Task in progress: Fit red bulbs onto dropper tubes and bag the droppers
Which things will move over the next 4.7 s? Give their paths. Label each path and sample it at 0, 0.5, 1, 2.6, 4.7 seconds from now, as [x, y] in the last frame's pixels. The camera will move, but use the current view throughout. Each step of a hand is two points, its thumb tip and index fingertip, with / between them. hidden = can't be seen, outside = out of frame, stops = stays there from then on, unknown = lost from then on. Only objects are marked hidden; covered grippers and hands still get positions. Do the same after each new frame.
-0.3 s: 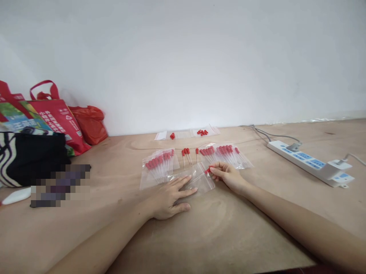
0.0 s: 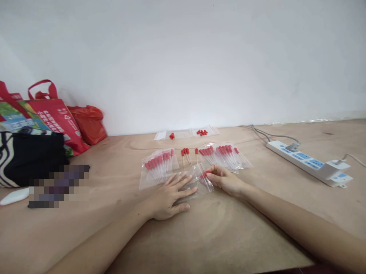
dropper with red bulb: [197, 157] [197, 157] [197, 157] [198, 152] [193, 180]
right hand: [206, 176]/[209, 174] [209, 172]/[211, 170] [206, 172]/[208, 173] [196, 151]/[196, 143] unknown

